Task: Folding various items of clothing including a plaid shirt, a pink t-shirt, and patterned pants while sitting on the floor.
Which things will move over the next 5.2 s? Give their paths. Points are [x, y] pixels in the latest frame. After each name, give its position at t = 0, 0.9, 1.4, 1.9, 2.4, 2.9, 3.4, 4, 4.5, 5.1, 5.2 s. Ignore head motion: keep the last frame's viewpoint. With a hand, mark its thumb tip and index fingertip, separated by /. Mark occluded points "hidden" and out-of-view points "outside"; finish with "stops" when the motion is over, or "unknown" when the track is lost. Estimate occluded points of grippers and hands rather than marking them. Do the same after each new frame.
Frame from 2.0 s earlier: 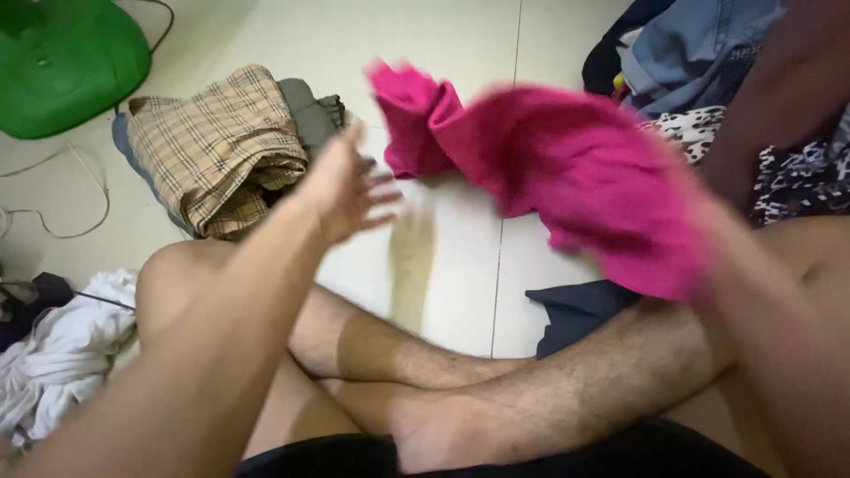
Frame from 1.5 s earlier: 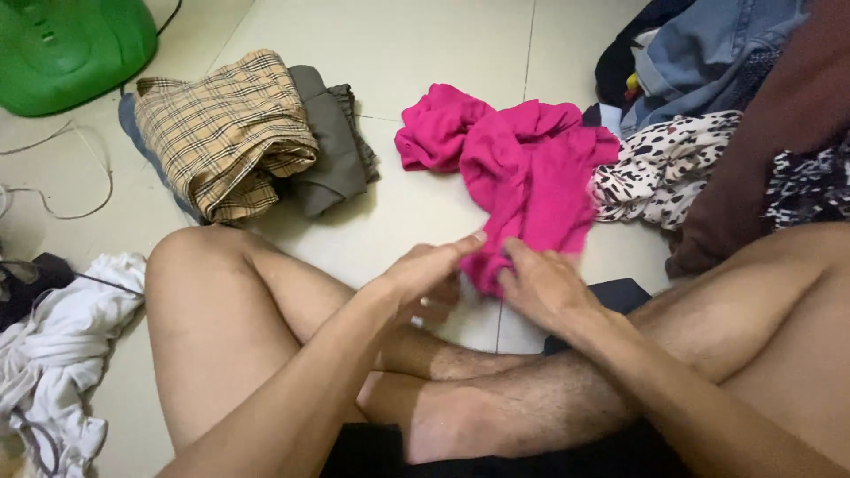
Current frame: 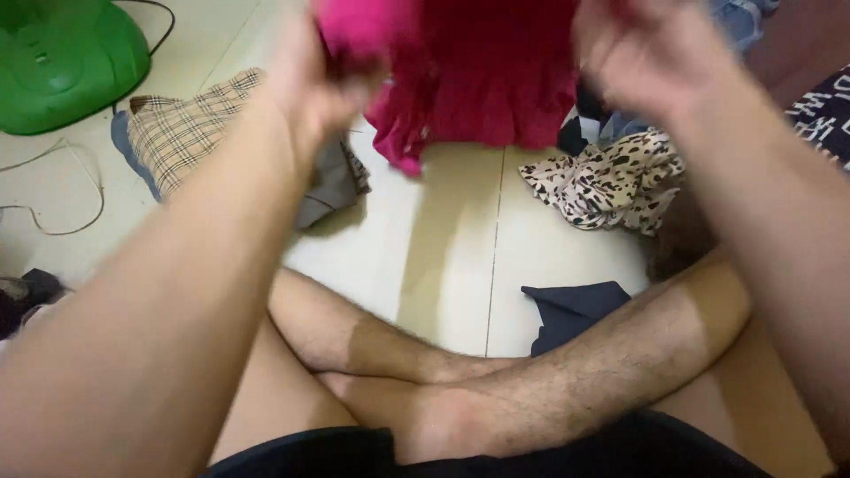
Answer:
pink t-shirt: [465, 66] [470, 215] [468, 227] [468, 148] [473, 193] [466, 163] [467, 199] [463, 199] [463, 197] [463, 230] [465, 229]
left hand: [354, 13]/[339, 22] [392, 246]/[391, 256] [401, 281]/[388, 286] [345, 203]/[345, 183] [319, 229]/[320, 221] [287, 209]/[282, 213] [299, 238]/[321, 228] [365, 201]/[357, 205] [385, 212]/[379, 213] [377, 234]/[373, 238] [390, 235]/[381, 240]

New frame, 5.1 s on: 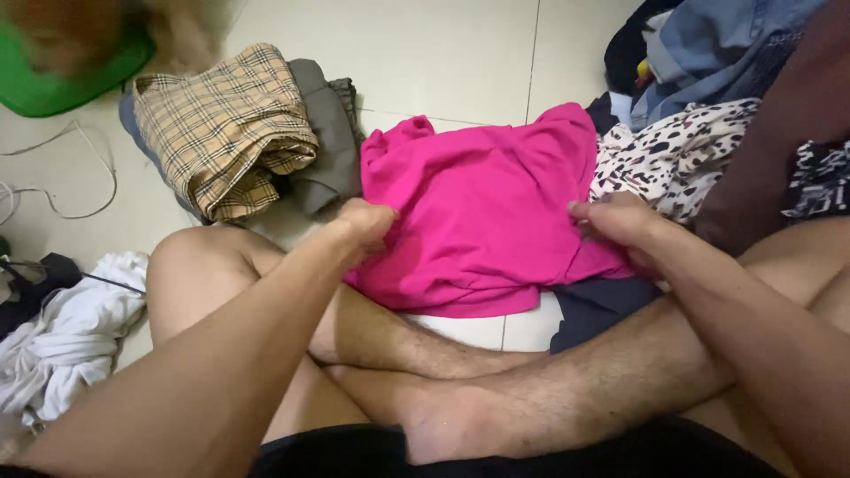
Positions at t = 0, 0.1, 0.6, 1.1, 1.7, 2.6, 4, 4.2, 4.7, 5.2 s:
pink t-shirt: [481, 215] [483, 214] [497, 212] [499, 196] [501, 142] [483, 200] [427, 232] [416, 229] [445, 232] [453, 255]
left hand: [390, 219]/[386, 223] [403, 220]/[394, 225] [402, 197]/[396, 199] [321, 99]/[310, 117] [312, 5]/[306, 1] [379, 224]/[354, 217] [446, 287]/[417, 305] [482, 310]/[420, 285] [447, 303]/[447, 281] [370, 223]/[325, 204]
right hand: [567, 208]/[588, 216] [565, 217]/[586, 222] [622, 148]/[615, 162] [702, 130]/[713, 106] outside [588, 226]/[615, 225] [521, 217]/[564, 219] [490, 235]/[525, 236] [568, 262]/[588, 252] [508, 221]/[535, 215]

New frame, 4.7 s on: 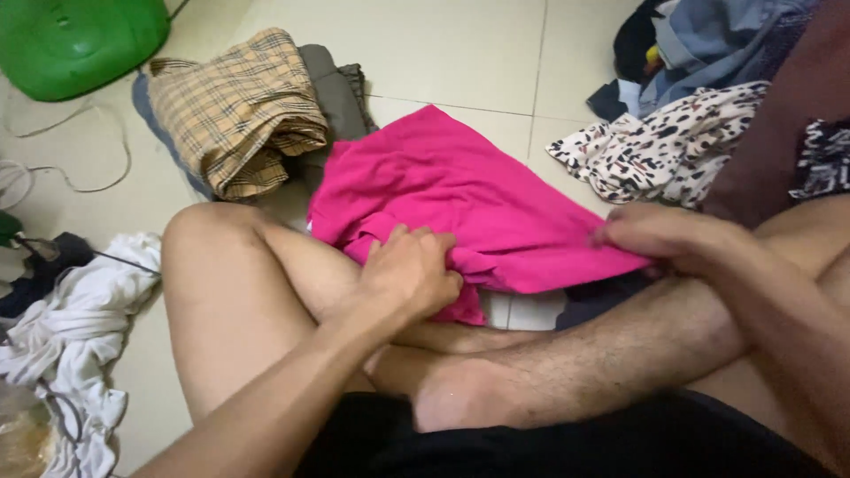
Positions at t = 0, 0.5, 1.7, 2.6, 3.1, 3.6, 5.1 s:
pink t-shirt: [452, 212] [459, 238] [485, 140] [486, 148] [461, 218] [466, 214] [486, 174]
left hand: [453, 280]/[453, 261] [377, 203]/[332, 186] [405, 38]/[386, 36] [437, 210]/[440, 215] [357, 229]/[328, 243] [425, 253]/[406, 245] [401, 146]/[389, 148]
right hand: [573, 244]/[594, 236] [513, 205]/[541, 200] [586, 93]/[621, 86] [592, 192]/[592, 200] [549, 208]/[576, 234] [517, 172]/[532, 165] [596, 161]/[595, 176]

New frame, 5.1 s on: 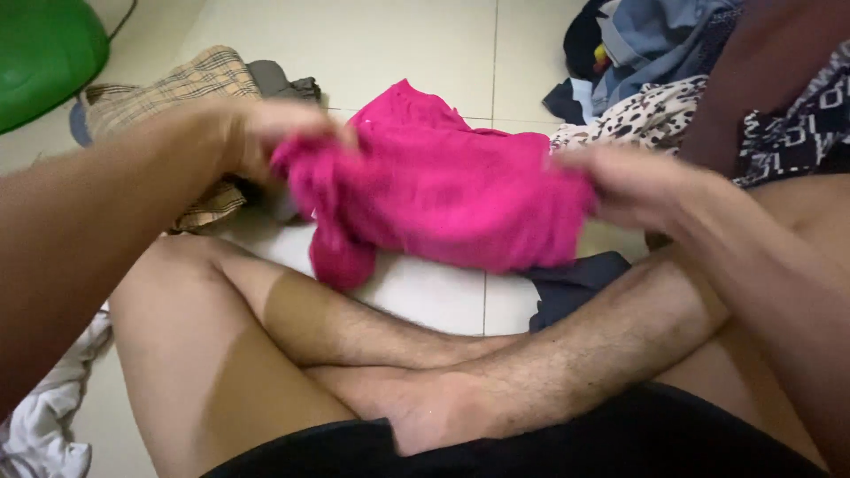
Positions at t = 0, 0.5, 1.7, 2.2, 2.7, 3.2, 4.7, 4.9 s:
pink t-shirt: [445, 186] [443, 172] [444, 180] [438, 187] [441, 196] [441, 193] outside [458, 175]
left hand: [356, 164]/[345, 167] [391, 225]/[345, 188] [316, 236]/[311, 216] [422, 235]/[410, 198] [365, 238]/[336, 219] [393, 178]/[385, 202] outside/[379, 11] [404, 207]/[399, 210]
right hand: [550, 166]/[550, 181] [523, 225]/[545, 232] [557, 217]/[568, 221] [469, 253]/[481, 204] [506, 237]/[550, 206] [494, 240]/[529, 232] outside [510, 197]/[510, 228]

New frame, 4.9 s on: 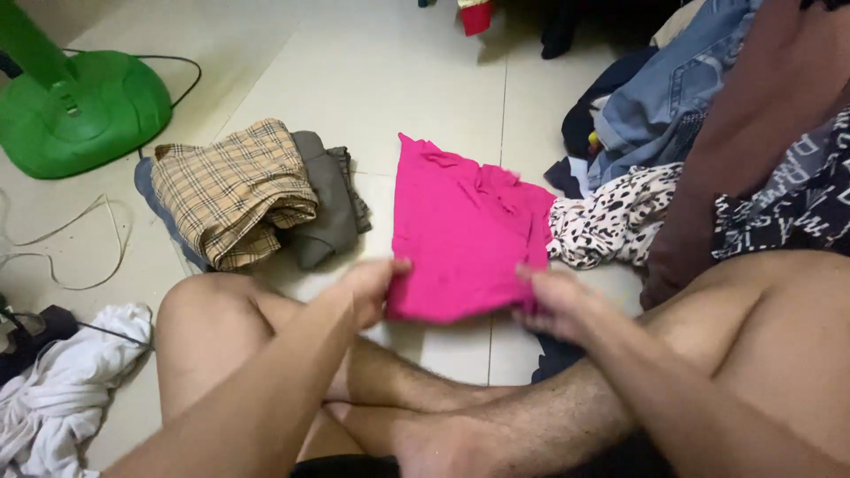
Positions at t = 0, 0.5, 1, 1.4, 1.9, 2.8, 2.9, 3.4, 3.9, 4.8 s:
pink t-shirt: [467, 236] [457, 255] [456, 258] [459, 254] [452, 242] [457, 257] [459, 257] [456, 253] [455, 260] [444, 277]
left hand: [419, 261]/[414, 264] [398, 320]/[401, 282] [419, 352]/[396, 313] [414, 345]/[416, 323] [396, 317]/[403, 309] [398, 270]/[390, 278] [397, 272]/[389, 279] [440, 325]/[433, 276] [397, 322]/[410, 300] [398, 253]/[385, 260]
right hand: [513, 258]/[513, 285] [483, 291]/[498, 248] [493, 299]/[514, 265] [489, 377]/[474, 341] [496, 340]/[484, 323] [505, 270]/[516, 280] [508, 275]/[520, 285] [455, 328]/[456, 273] [511, 328]/[499, 291] [477, 257]/[481, 268]

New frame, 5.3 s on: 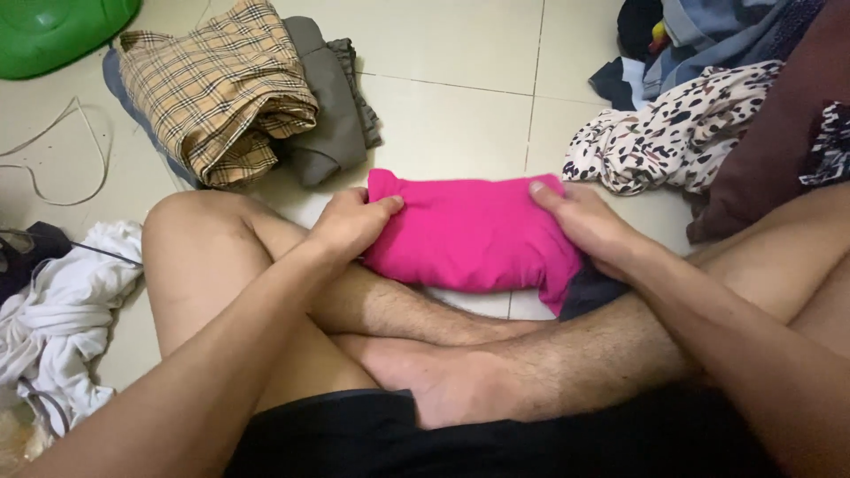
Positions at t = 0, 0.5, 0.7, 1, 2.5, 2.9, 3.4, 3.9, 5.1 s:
pink t-shirt: [471, 235] [468, 241] [464, 235] [466, 239] [454, 213] [460, 223] [520, 204] [501, 204] outside
left hand: [405, 198]/[388, 203] [398, 209]/[369, 202] [439, 233]/[432, 199] [452, 246]/[432, 204] [431, 200]/[394, 195] [432, 193]/[395, 194] [544, 194]/[514, 168] [526, 275]/[510, 192] [148, 24]/[157, 38]
right hand: [513, 187]/[513, 202] [523, 203]/[546, 188] [458, 257]/[464, 199] [468, 306]/[479, 221] [433, 271]/[450, 213] [520, 199]/[526, 196] [581, 169]/[550, 194] [509, 187]/[562, 197] [171, 15]/[226, 11]

